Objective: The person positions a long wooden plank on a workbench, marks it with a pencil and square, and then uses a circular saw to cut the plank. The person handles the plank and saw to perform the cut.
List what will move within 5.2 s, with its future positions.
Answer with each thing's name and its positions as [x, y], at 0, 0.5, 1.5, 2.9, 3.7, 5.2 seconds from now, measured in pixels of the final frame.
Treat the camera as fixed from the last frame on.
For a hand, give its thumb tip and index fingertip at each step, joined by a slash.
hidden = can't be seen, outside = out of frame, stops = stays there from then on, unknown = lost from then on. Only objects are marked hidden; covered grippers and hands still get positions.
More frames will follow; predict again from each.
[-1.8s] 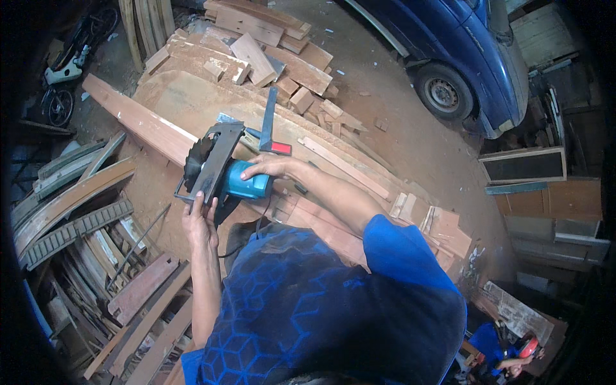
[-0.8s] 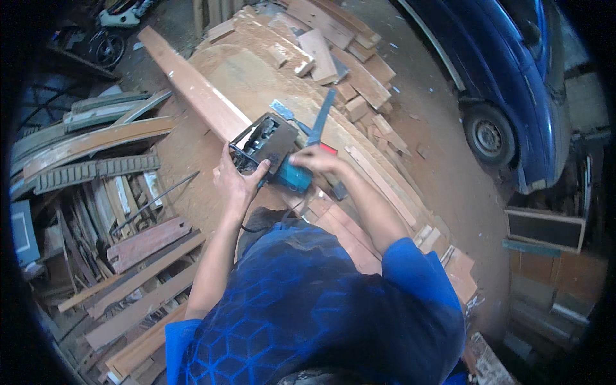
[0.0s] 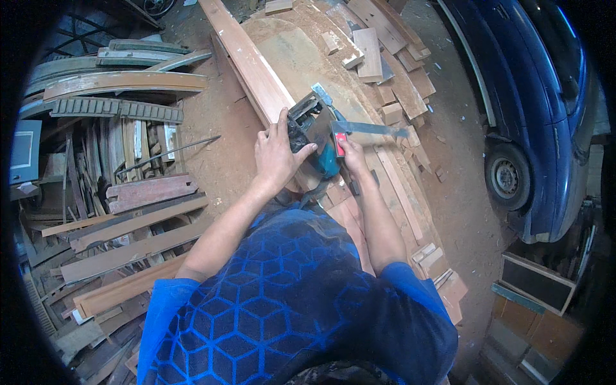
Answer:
teal circular saw: [316, 137] [309, 145] [309, 158] stops
metal try square with red handle: [354, 128] [353, 148] [342, 102] stops
left hand: [311, 150]/[282, 110] [296, 160]/[277, 115] [315, 168]/[284, 115] [318, 168]/[284, 114] [317, 168]/[285, 115] [300, 150]/[298, 145]
right hand: [341, 139]/[335, 139] [335, 154]/[329, 152] [328, 133]/[327, 132] stops

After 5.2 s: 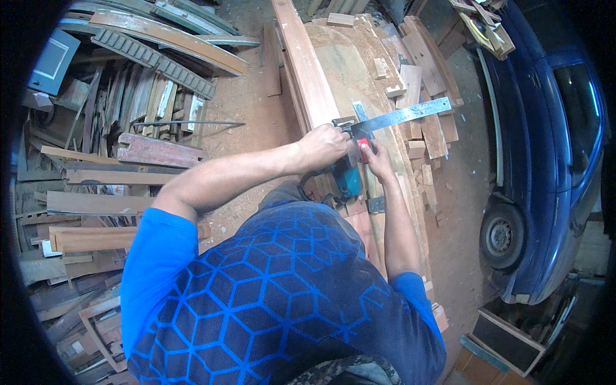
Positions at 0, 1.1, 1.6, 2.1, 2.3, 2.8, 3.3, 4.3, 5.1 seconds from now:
teal circular saw: [345, 162] [340, 157] [338, 150] [330, 154] [345, 161] [348, 161] [346, 160] [332, 159] [333, 162]
metal try square with red handle: [383, 121] [385, 169] [399, 168] stops
left hand: [340, 152]/[340, 147] [325, 154]/[325, 122] [308, 142]/[308, 128] [290, 111]/[289, 108] [361, 139]/[355, 127] [367, 158]/[356, 147] [370, 157]/[360, 144] [314, 134]/[317, 128] [306, 131]/[296, 134]
right hand: [362, 146]/[361, 143] [364, 175]/[378, 166] [349, 188]/[372, 162] [326, 155]/[354, 137] [380, 155]/[381, 154] [378, 155]/[374, 165] [378, 156]/[375, 160] [379, 159]/[376, 158] [382, 158]/[379, 166]

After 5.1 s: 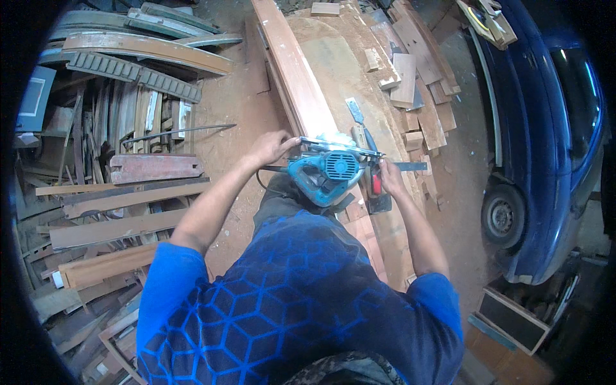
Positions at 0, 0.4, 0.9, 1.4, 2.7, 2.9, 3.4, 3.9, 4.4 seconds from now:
teal circular saw: [330, 168] [334, 169] [333, 171] [335, 172] [332, 148] [328, 150] [325, 151] [326, 151] [328, 155]
left hand: [299, 141]/[290, 143] [293, 149]/[293, 145] [295, 147]/[295, 142] [294, 147]/[295, 142] [312, 155]/[317, 129] [296, 152]/[292, 141] [289, 143]/[294, 153] [290, 141]/[289, 155] [297, 144]/[284, 152]
right hand: [381, 160]/[378, 167] [384, 160]/[380, 168] [385, 165]/[379, 173] [385, 165]/[379, 174] [326, 187]/[346, 157] [329, 190]/[350, 162] [329, 189]/[351, 160] [325, 188]/[351, 160] [372, 184]/[384, 182]

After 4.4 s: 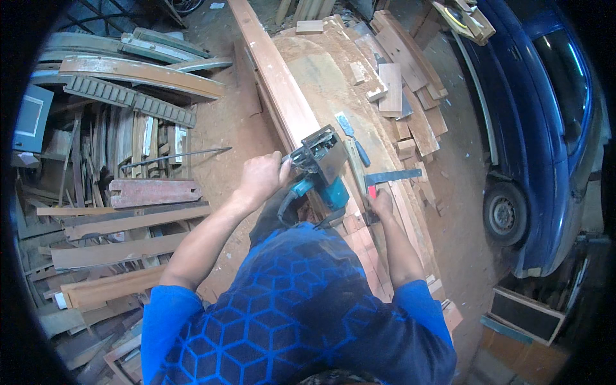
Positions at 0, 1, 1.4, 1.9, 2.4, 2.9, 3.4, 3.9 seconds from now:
metal try square with red handle: [383, 177] [372, 161] [377, 144] [366, 121] stops
left hand: [288, 160]/[277, 169] [314, 137]/[292, 149] [325, 128]/[293, 149] [323, 126]/[297, 141] [312, 138]/[305, 142] [299, 162]/[301, 147] stops
right hand: [367, 195]/[379, 193] [346, 181]/[354, 178] [357, 169]/[359, 163] [350, 152]/[352, 144] stops

